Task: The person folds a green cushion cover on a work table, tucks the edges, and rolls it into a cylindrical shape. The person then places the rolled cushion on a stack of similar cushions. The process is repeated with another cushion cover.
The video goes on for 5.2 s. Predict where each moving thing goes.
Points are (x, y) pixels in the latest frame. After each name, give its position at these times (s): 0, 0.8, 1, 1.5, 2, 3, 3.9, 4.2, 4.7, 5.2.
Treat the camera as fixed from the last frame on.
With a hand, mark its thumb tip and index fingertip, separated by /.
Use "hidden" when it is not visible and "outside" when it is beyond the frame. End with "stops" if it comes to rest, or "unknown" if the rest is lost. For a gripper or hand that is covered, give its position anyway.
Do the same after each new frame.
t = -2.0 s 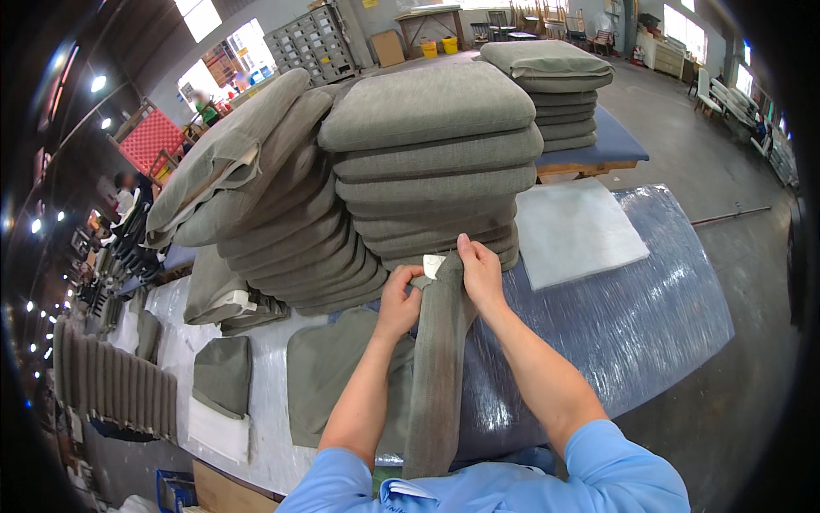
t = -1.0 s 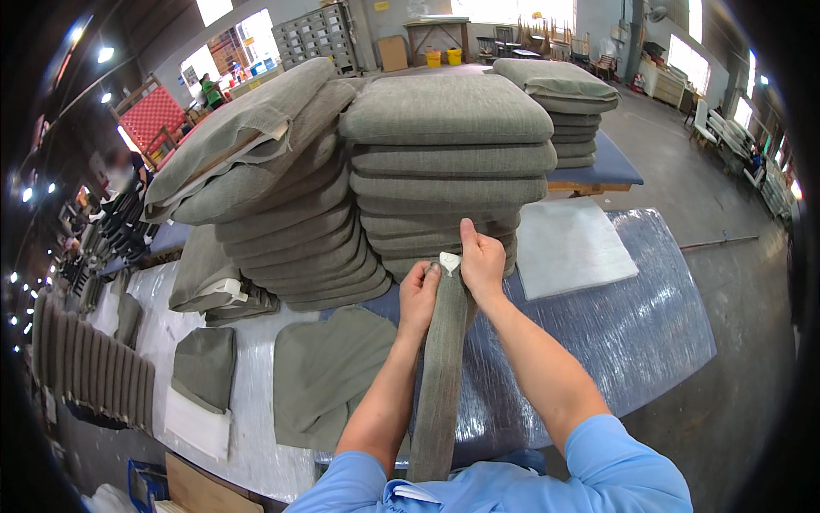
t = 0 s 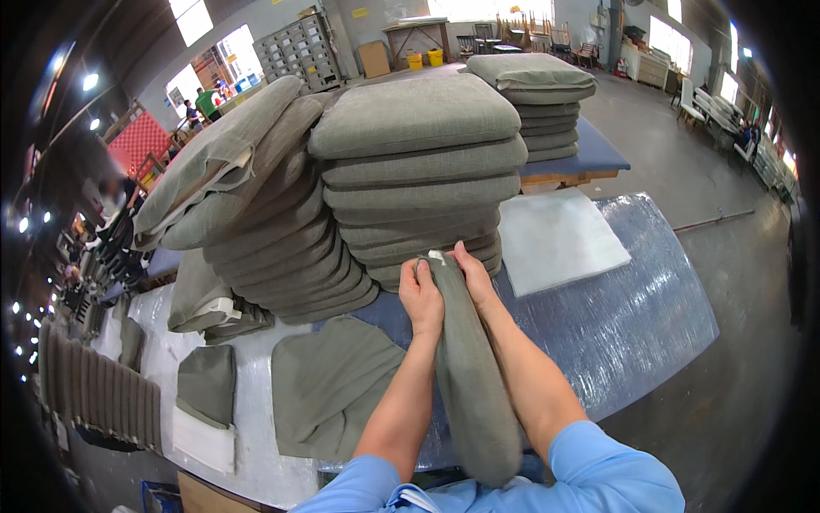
green fabric cushion: (471, 366) (458, 367) (456, 361) (447, 361) (448, 357) (488, 390) (504, 399) (505, 394) (491, 359) (504, 319)
left hand: (419, 261)/(424, 263) (369, 243)/(390, 253) (366, 239)/(389, 251) (360, 234)/(380, 245) (438, 391)/(430, 359) (470, 373)/(459, 334) (506, 387)/(484, 350) (505, 386)/(486, 349) (549, 459)/(497, 417) (468, 344)/(442, 298)
right hand: (454, 244)/(437, 256) (420, 255)/(412, 272) (421, 253)/(411, 270) (416, 252)/(406, 268) (492, 377)/(463, 371) (510, 334)/(483, 321) (499, 349)/(495, 310) (482, 315)/(486, 285) (458, 255)/(469, 225) (560, 262)/(550, 260)

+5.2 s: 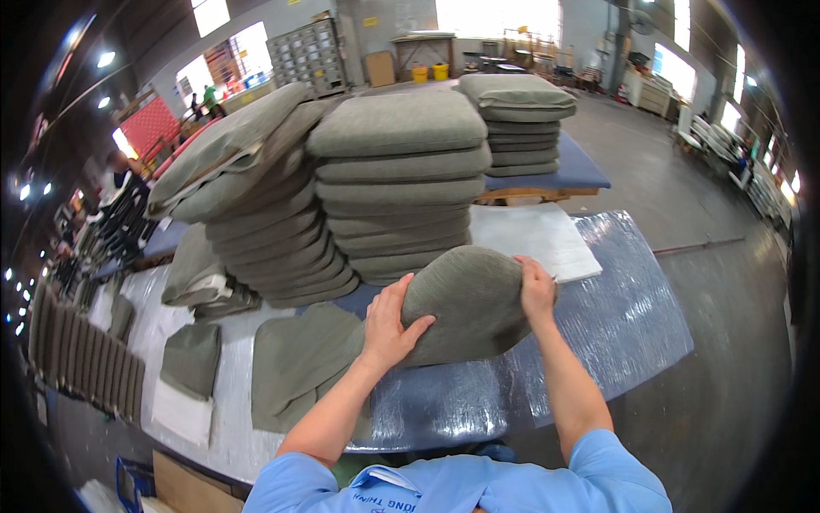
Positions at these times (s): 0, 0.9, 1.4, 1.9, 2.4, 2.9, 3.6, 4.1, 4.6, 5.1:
green fabric cushion: (464, 304) (552, 309) (566, 308) (521, 303) (504, 308) (497, 317) (498, 325) (465, 336) (424, 362) (430, 370)
left hand: (427, 320)/(407, 277) (469, 295)/(473, 285) (516, 316)/(508, 280) (486, 287)/(475, 247) (465, 250)/(456, 237) (465, 289)/(455, 269) (523, 358)/(491, 317) (450, 387)/(421, 341) (307, 368)/(312, 358) (295, 379)/(318, 369)
right hand: (522, 258)/(515, 257) (622, 277)/(614, 278) (594, 326)/(606, 289) (554, 326)/(570, 293) (515, 345)/(530, 279) (526, 308)/(501, 272) (490, 293)/(471, 276) (482, 246)/(483, 250) (500, 324)/(492, 322) (540, 339)/(526, 333)

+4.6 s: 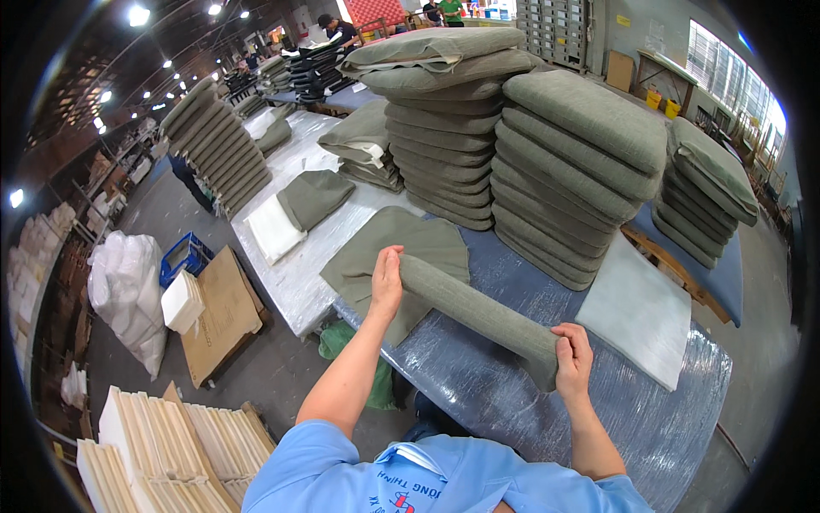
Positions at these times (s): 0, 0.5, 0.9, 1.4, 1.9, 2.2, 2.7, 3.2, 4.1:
green fabric cushion: (479, 314) (478, 325) (520, 350) (535, 428) (506, 440) (484, 424) (469, 407) (470, 405) (451, 412)
left hand: (391, 249)/(402, 247) (376, 251)/(399, 258) (429, 288)/(440, 289) (525, 475)/(560, 453) (465, 494)/(499, 497) (518, 477)/(519, 474) (494, 460)/(500, 447) (490, 477)/(495, 467) (502, 485)/(508, 474)
right hand: (559, 338)/(555, 331) (576, 380)/(572, 366) (567, 404)/(576, 392) (520, 479)/(521, 463) (493, 468)/(497, 459) (483, 466)/(485, 455) (473, 470)/(475, 454) (477, 468)/(476, 448) (478, 449)/(473, 446)

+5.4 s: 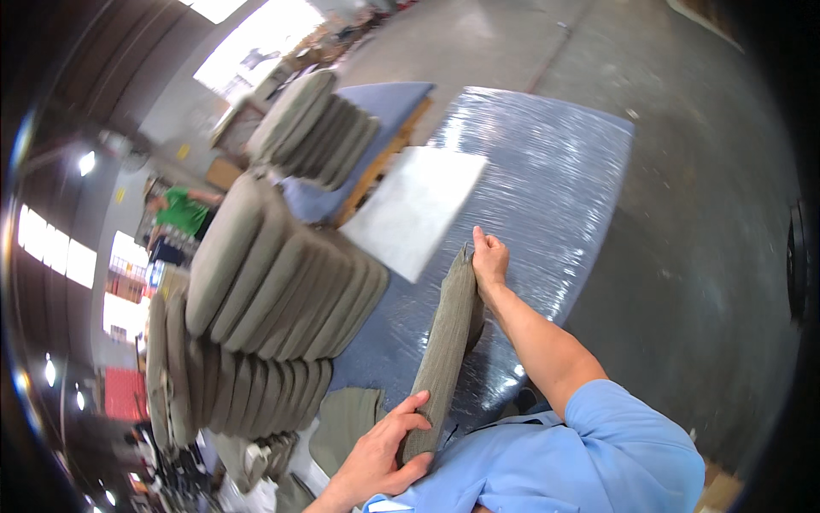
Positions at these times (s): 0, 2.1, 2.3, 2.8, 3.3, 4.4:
green fabric cushion: (447, 349) (431, 355) (436, 346) (435, 359) (439, 364) (442, 368)
left hand: (434, 458)/(428, 422) (405, 363)/(379, 350) (496, 340)/(413, 346) (530, 380)/(445, 375) (451, 391)/(400, 374) (347, 308)/(369, 308)
right hand: (478, 225)/(481, 253) (376, 321)/(364, 292) (379, 312)/(370, 281) (352, 306)/(350, 281) (336, 275)/(358, 292) (330, 281)/(352, 286)

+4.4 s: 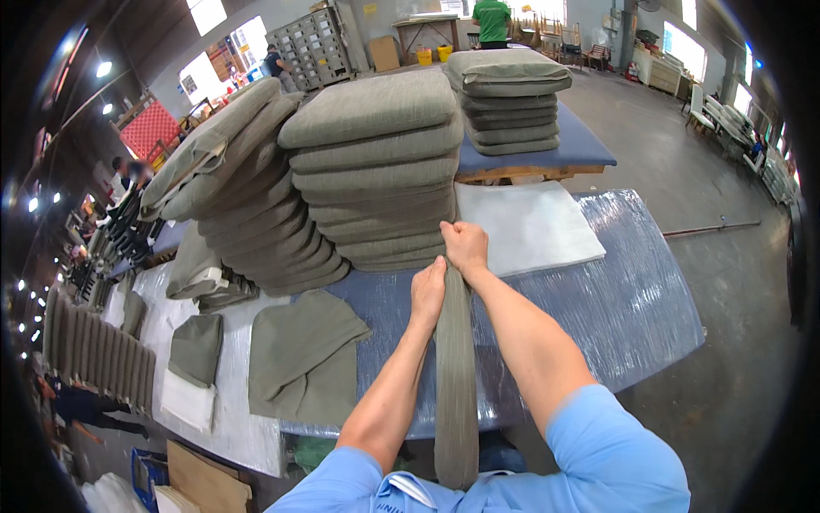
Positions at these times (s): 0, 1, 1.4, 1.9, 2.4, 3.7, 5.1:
green fabric cushion: (456, 369) (460, 367) (466, 372) (461, 365) (459, 369) (434, 381) (516, 277)
left hand: (439, 256)/(451, 272) (453, 255)/(461, 257) (455, 257)/(456, 262) (439, 226)/(443, 228) (444, 215)/(447, 228) (402, 257)/(406, 261) (532, 304)/(483, 272)
right hand: (442, 221)/(453, 242) (483, 249)/(483, 259) (486, 251)/(484, 262) (463, 253)/(450, 264) (472, 258)/(463, 272) (403, 229)/(406, 243) (531, 235)/(508, 215)

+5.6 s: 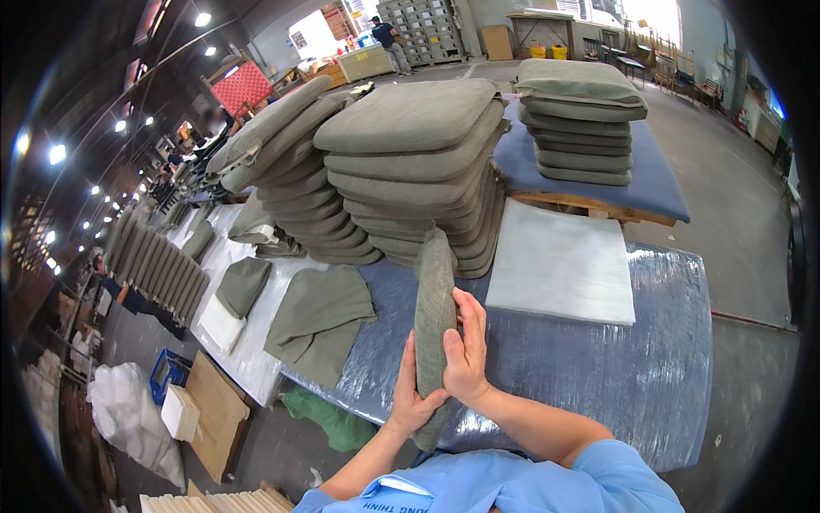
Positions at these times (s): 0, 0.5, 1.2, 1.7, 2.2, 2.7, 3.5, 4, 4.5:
green fabric cushion: (434, 327) (418, 322) (385, 331) (368, 338) (409, 347) (453, 356) (441, 359) (436, 351) (436, 351)
left hand: (451, 392)/(409, 336) (435, 402)/(388, 353) (367, 389)/(332, 344) (348, 389)/(331, 362) (363, 397)/(350, 374) (369, 336)/(373, 314) (361, 387)/(369, 382) (245, 259)/(263, 254) (240, 161)/(256, 159)
right hand: (448, 332)/(457, 294) (406, 356)/(407, 327) (395, 271)/(391, 278) (405, 265)/(404, 269) (473, 278)/(465, 280) (554, 370)/(547, 362) (497, 370)/(508, 353) (310, 151)/(335, 153) (273, 106)/(290, 120)

